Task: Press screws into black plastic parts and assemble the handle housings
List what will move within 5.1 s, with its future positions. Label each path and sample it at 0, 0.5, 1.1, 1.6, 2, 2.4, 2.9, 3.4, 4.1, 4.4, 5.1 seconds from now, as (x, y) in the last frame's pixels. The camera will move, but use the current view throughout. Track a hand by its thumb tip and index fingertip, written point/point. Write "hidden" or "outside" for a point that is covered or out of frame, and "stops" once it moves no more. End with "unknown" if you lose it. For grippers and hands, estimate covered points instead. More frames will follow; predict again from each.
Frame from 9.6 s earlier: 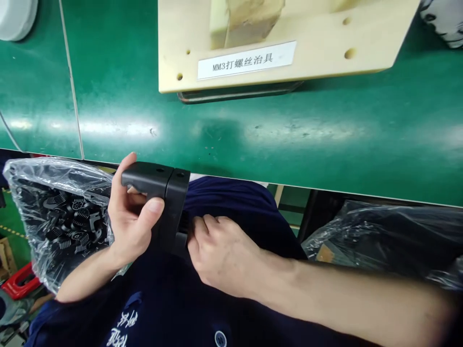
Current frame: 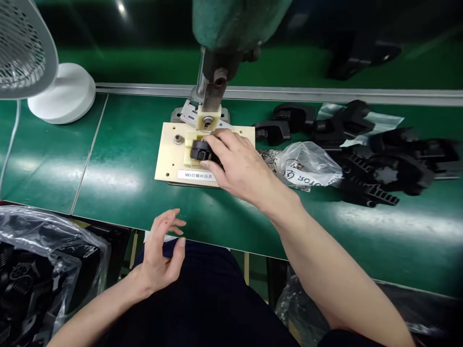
small metal retaining clip: hidden hidden hidden hidden (220, 249) (202, 249) (195, 240) (204, 148) (204, 133) hidden hidden
left hand: (178, 236)/(173, 213) (177, 214)/(180, 198) (179, 214)/(187, 204) (183, 217)/(191, 211) (223, 243)/(220, 228) (206, 248)/(205, 226) (193, 236)/(188, 209) (175, 156)/(171, 133) (193, 137)/(204, 107) (196, 135)/(191, 109) (200, 132)/(195, 123)
right hand: (207, 156)/(202, 135) (229, 162)/(227, 146) (302, 168)/(293, 175) (326, 175)/(316, 173) (227, 252)/(220, 252) (209, 249)/(204, 251) (197, 240)/(195, 244) (209, 149)/(205, 151) (206, 130)/(202, 132) (204, 130)/(206, 138) (202, 129)/(215, 143)

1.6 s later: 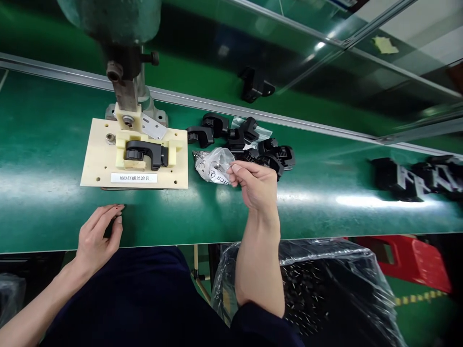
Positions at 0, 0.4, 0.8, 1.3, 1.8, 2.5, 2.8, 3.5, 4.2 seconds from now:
small metal retaining clip: hidden (152, 243) (135, 248) (127, 240) (133, 143) (134, 128) hidden hidden hidden
left hand: (121, 218)/(128, 211) (152, 238)/(153, 223) (138, 246)/(140, 224) (125, 236)/(119, 210) (101, 152)/(86, 125) (120, 132)/(127, 100) (122, 130)/(115, 99) (130, 127)/(122, 117) (127, 127)/(111, 78)
right hand: (230, 167)/(225, 166) (158, 245)/(152, 246) (143, 246)/(137, 249) (131, 240)/(128, 244) (138, 145)/(135, 147) (136, 125)/(137, 127) (130, 125)/(139, 133) (131, 124)/(150, 139) (133, 127)/(151, 138)

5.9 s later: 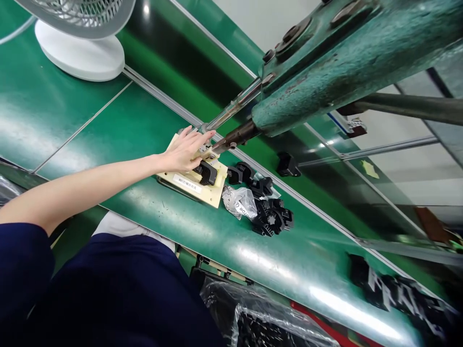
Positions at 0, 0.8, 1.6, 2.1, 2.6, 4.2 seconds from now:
black curved plastic handle part: (206, 172) (206, 172) (206, 172) (212, 167) (187, 208) (241, 242)
small metal retaining clip: hidden hidden hidden hidden (180, 201) (229, 236)
left hand: (198, 155)/(215, 132) (185, 157)/(197, 127) (121, 181)/(127, 167) (122, 181)/(130, 175) (178, 206)/(178, 185) (164, 215)/(166, 199)

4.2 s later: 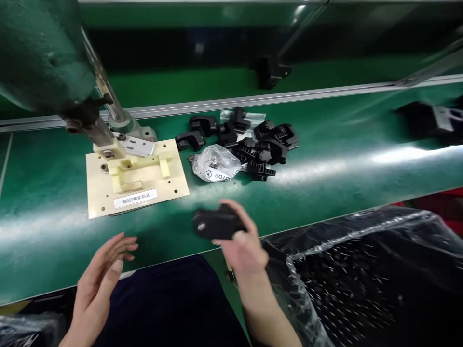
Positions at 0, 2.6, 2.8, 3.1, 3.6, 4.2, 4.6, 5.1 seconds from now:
black curved plastic handle part: hidden hidden outside outside (124, 257) (106, 253) (118, 248) (123, 243)
black knob with screw: hidden hidden hidden hidden (264, 244) (193, 211) (205, 204) (221, 202)
left hand: (117, 258)/(117, 233) outside outside outside (112, 258)/(105, 237) (94, 256)/(71, 240) (103, 251)/(101, 236) (106, 252)/(105, 238)

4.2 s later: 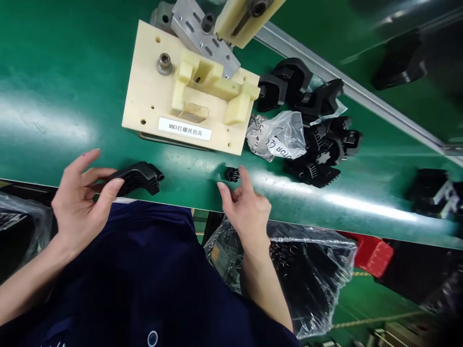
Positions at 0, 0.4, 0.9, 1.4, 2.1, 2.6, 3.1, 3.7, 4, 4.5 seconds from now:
black curved plastic handle part: (136, 178) (153, 180) (157, 176) (160, 175) (159, 177) (165, 179) (174, 195) (179, 208) (177, 197) (188, 215)
black knob with screw: (231, 174) (243, 173) (260, 178) (255, 182) (266, 199) (162, 223) (157, 210) (159, 209) (172, 218) (197, 234)
left hand: (123, 177)/(98, 147) (137, 176)/(131, 158) (139, 178)/(135, 163) (140, 178)/(134, 161) (140, 180)/(132, 162) (145, 189)/(136, 165) (146, 205)/(140, 178) (153, 219)/(154, 182) (160, 224)/(153, 167) (170, 217)/(174, 180)
right hand: (223, 182)/(238, 166) (230, 169)/(243, 165) (243, 175)/(259, 169) (244, 183)/(259, 173) (248, 195)/(262, 194) (173, 221)/(155, 226) (172, 208)/(152, 221) (157, 215)/(171, 189) (181, 199)/(185, 189) (185, 260)/(200, 203)

